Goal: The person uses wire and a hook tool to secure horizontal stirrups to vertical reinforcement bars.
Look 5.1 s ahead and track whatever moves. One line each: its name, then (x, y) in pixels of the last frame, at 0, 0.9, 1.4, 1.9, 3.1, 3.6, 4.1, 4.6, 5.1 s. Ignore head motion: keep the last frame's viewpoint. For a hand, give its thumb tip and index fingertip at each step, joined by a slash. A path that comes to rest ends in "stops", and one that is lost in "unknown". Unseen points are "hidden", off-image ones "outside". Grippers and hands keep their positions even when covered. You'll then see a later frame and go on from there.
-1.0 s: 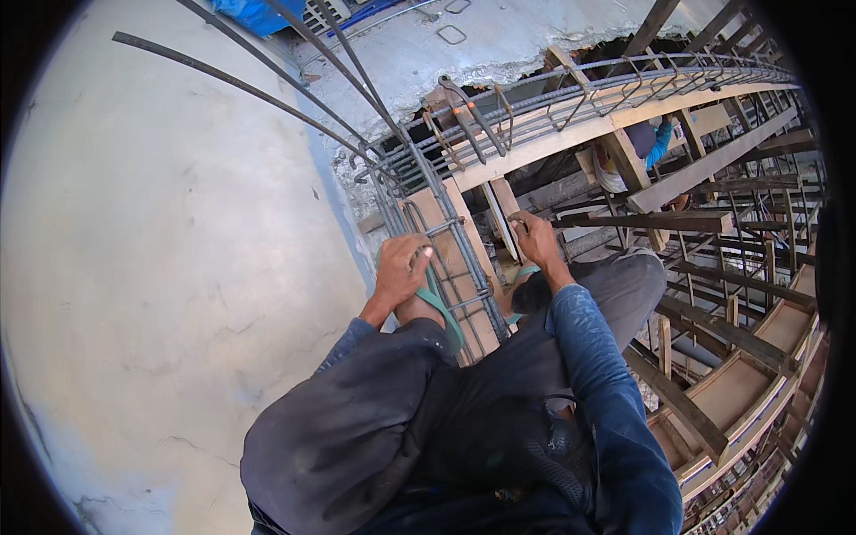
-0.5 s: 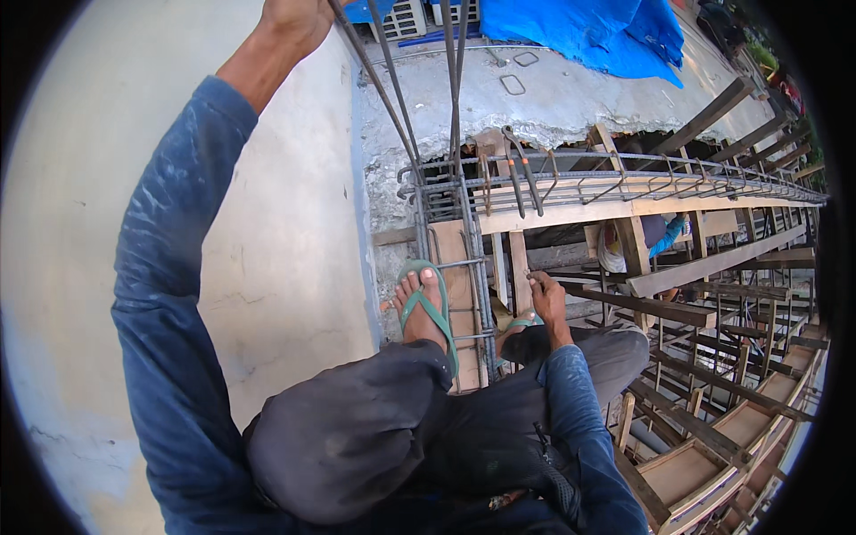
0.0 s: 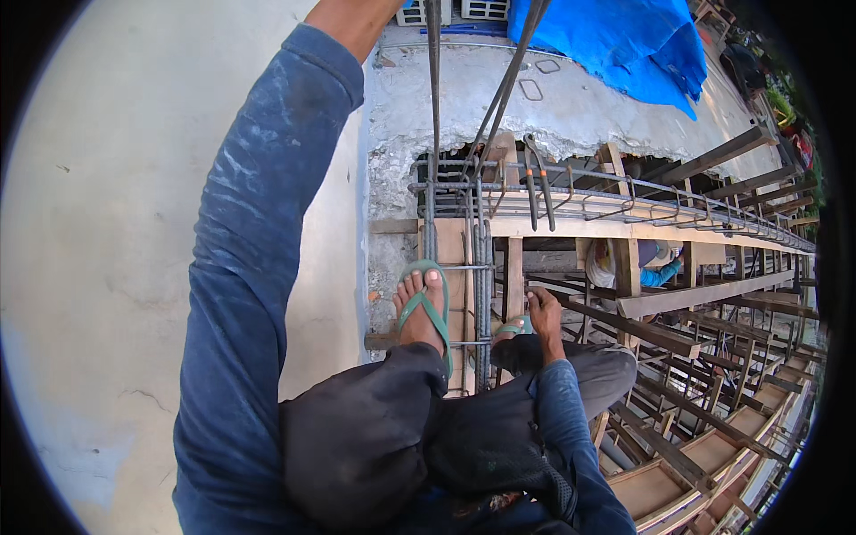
pair of long steel rebars: (510, 78) (510, 78) (516, 42) (513, 78) (483, 127) (512, 61) (520, 66) stops
pair of long steel rebars: (435, 74) (430, 10) (430, 10) (430, 10) (430, 10) (430, 10) (430, 10) (430, 10) (428, 38)

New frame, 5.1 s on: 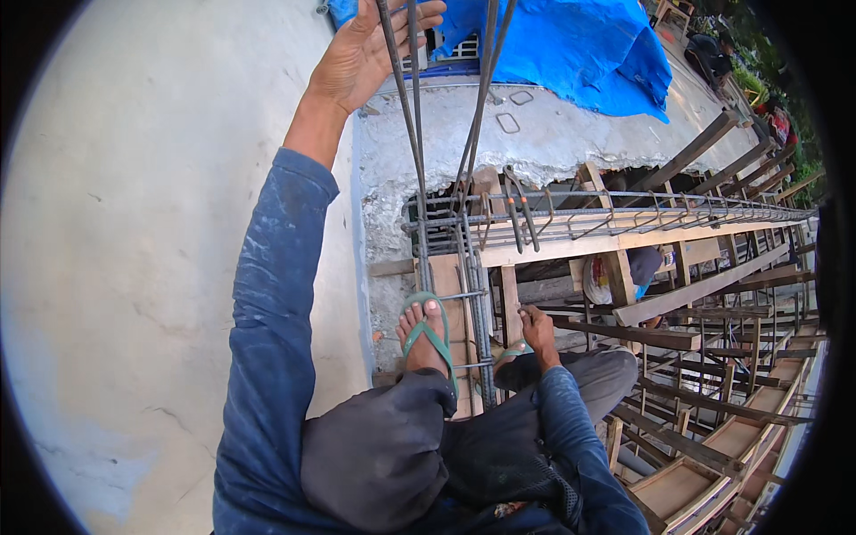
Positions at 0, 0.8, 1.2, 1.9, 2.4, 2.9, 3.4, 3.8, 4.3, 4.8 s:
pair of long steel rebars: (408, 94) (417, 115) (421, 111) (425, 116) (423, 127) (422, 124) (428, 133) (424, 128) (424, 88) (424, 88)
left hand: (367, 0)/outside (426, 11)/(399, 24) (422, 8)/(404, 20) (401, 9)/(387, 20) (410, 6)/(404, 18) outside/(394, 17) outside/(385, 17) (376, 7)/(396, 15) outside outside

